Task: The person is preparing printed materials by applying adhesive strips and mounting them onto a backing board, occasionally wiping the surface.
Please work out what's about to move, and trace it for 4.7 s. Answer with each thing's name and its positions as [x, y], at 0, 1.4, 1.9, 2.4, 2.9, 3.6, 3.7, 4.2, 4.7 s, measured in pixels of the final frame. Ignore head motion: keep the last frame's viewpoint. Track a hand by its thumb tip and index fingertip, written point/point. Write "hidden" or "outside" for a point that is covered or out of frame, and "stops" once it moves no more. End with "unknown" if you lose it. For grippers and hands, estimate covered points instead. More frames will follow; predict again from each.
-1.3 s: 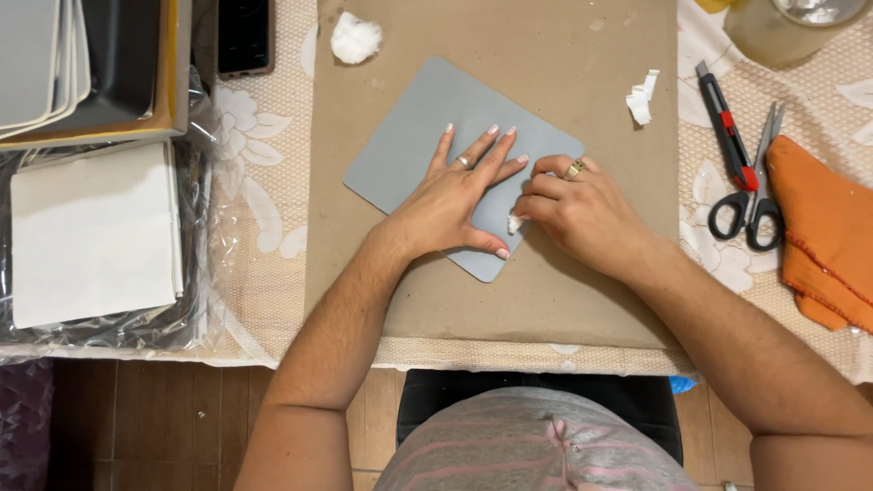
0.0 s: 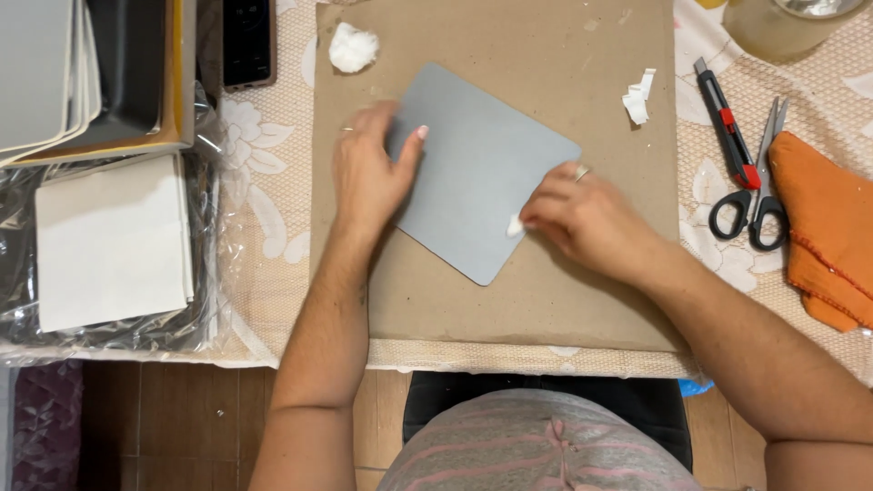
small cotton wad: [517, 225] [530, 194] [511, 225] [507, 233] [509, 225] [522, 197] [507, 225] [509, 214] [519, 206]
left hand: [433, 141]/[401, 112] [463, 250]/[411, 193] [510, 262]/[506, 137] [510, 261]/[504, 139] [506, 269]/[504, 139] stops
right hand: [530, 223]/[529, 224] [546, 191]/[541, 183] [530, 213]/[520, 214] [521, 221]/[519, 217] [521, 217]/[523, 216] [527, 211]/[531, 210] [527, 218]/[528, 216] [522, 209]/[525, 205] [532, 207]/[535, 205]

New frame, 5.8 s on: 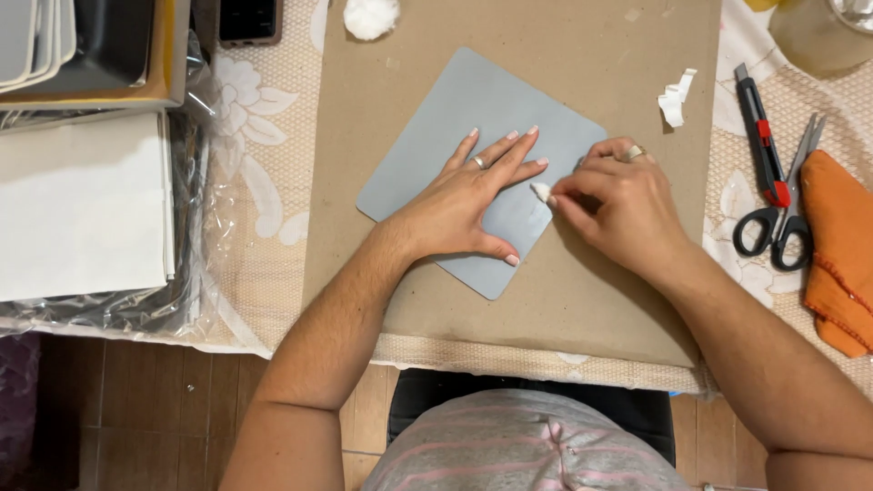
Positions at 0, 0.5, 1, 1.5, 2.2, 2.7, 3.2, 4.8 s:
gray rounded-corner pad: [482, 170] [482, 170] [482, 170] [482, 170] [483, 169] [488, 162] [442, 110] hidden
small cotton wad: [543, 192] [526, 213] [521, 203] [547, 193] [607, 137] [644, 118] [675, 102] [633, 116]
left hand: [521, 269]/[537, 131] [520, 270]/[535, 130] [520, 270]/[536, 130] [520, 270]/[537, 130] [437, 126]/[387, 77] [431, 153]/[441, 137] [381, 120]/[370, 80] unknown
right hand: [553, 200]/[557, 198] [541, 212]/[542, 210] [535, 209]/[534, 208] [553, 204]/[558, 203] [612, 145]/[611, 135] [647, 121]/[647, 111] [677, 108]/[679, 99] [650, 115]/[654, 109]

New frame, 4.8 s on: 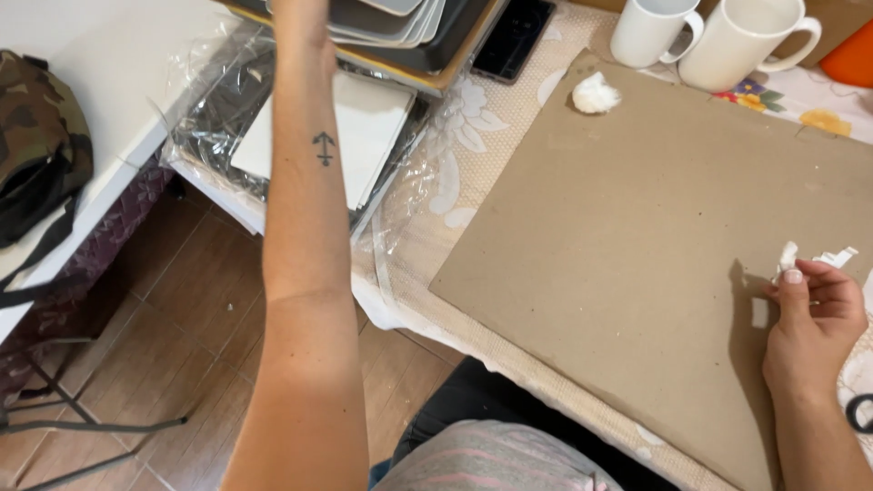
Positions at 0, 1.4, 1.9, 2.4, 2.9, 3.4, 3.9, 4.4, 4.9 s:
small cotton wad: [787, 261] [739, 254] [795, 187] [782, 186] [805, 205] stops
gray rounded-corner pad: hidden hidden hidden [375, 128] [565, 184] [737, 234] [694, 253] [666, 264] [666, 264]
cat print sheet with white back: [334, 134] [334, 134] [326, 113] [464, 23] [679, 292] [806, 165] hidden hidden hidden
right hand: [794, 269]/[800, 266] [744, 268]/[756, 261] [816, 203]/[805, 193] [782, 192]/[817, 207] [868, 281]/[843, 275] outside [827, 297]/[858, 288] [824, 297]/[843, 283] [719, 313]/[720, 294]

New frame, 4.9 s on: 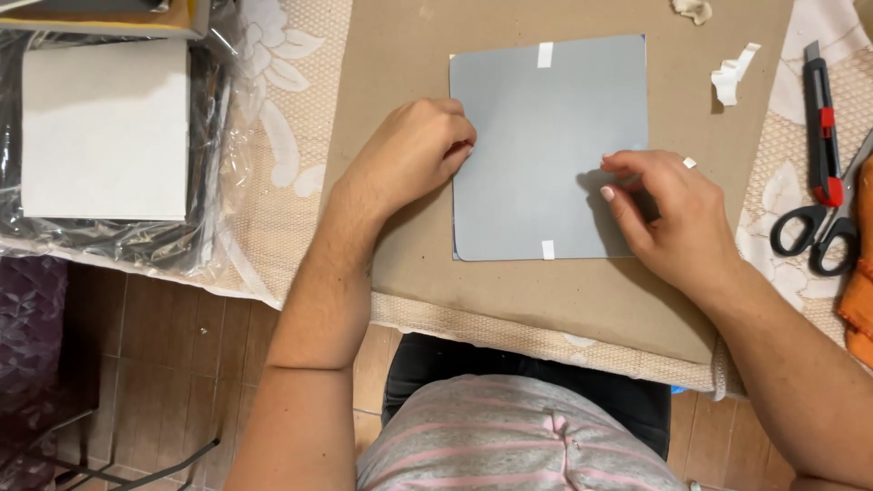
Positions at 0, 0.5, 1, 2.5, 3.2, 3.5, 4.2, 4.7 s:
left hand: [458, 147]/[449, 160] [519, 237]/[510, 211] [518, 245]/[499, 217] stops
right hand: [614, 188]/[609, 165] [574, 253]/[571, 228] [562, 253]/[557, 232] [560, 239]/[550, 237] [541, 238]/[537, 234] [547, 236]/[546, 225] [551, 234]/[548, 232] [542, 237]/[537, 240]

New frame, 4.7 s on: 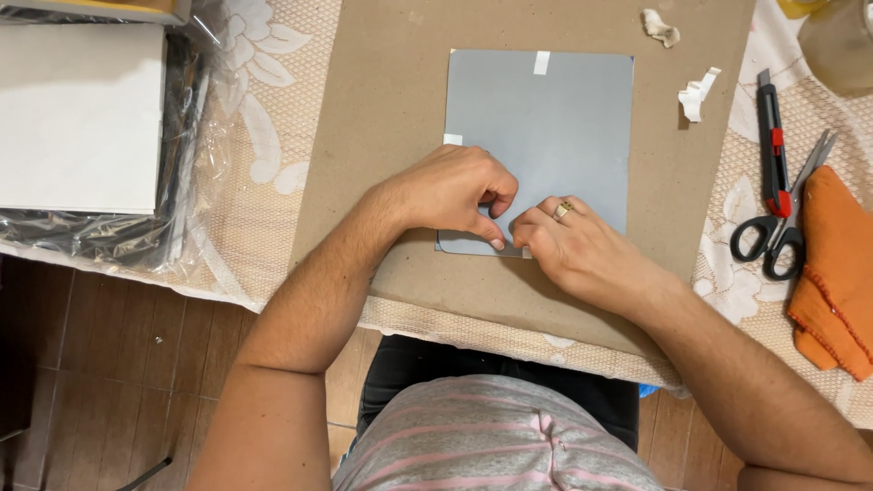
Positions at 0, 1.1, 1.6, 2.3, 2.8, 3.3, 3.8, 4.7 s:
left hand: [501, 247]/[493, 219] [501, 243]/[491, 218] [496, 157]/[492, 152] [455, 142]/[448, 147] [451, 142]/[451, 143] [452, 141]/[453, 139] [446, 145]/[447, 144] [442, 129]/[444, 135]
right hand: [529, 239]/[523, 242] [540, 272]/[544, 259] [555, 241]/[548, 226] [550, 222]/[536, 199] stops

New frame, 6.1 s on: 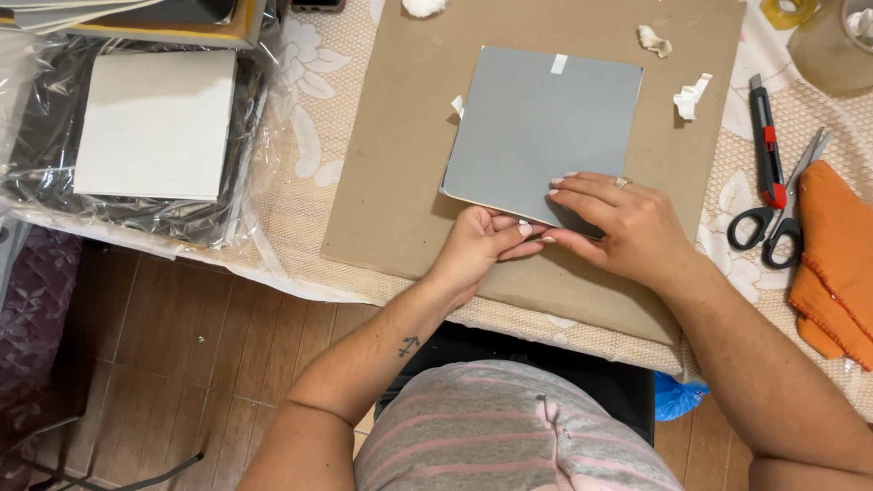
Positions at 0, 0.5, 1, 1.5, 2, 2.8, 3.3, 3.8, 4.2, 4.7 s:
gray rounded-corner pad: [543, 138] [548, 127] [648, 95] [509, 209] stops
cat print sheet with white back: hidden [526, 206] [440, 78] [427, 177] [531, 225] [543, 203] [560, 203] [573, 206] [611, 171] [535, 191]
left hand: [534, 232]/[534, 209] [530, 208]/[529, 191] [425, 171]/[420, 154] [469, 137]/[469, 134] [503, 211]/[508, 87] [441, 250]/[438, 152] [441, 249]/[438, 154] [442, 248]/[440, 153] [447, 217]/[440, 169] [514, 217]/[544, 194]
right hand: [550, 232]/[554, 201] [575, 191]/[570, 183] outside/[847, 129] [659, 189]/[628, 177] [627, 220]/[619, 209] [628, 190]/[630, 182] [649, 197]/[654, 195] [665, 201]/[671, 198] [737, 193]/[747, 190] [738, 201]/[684, 227]

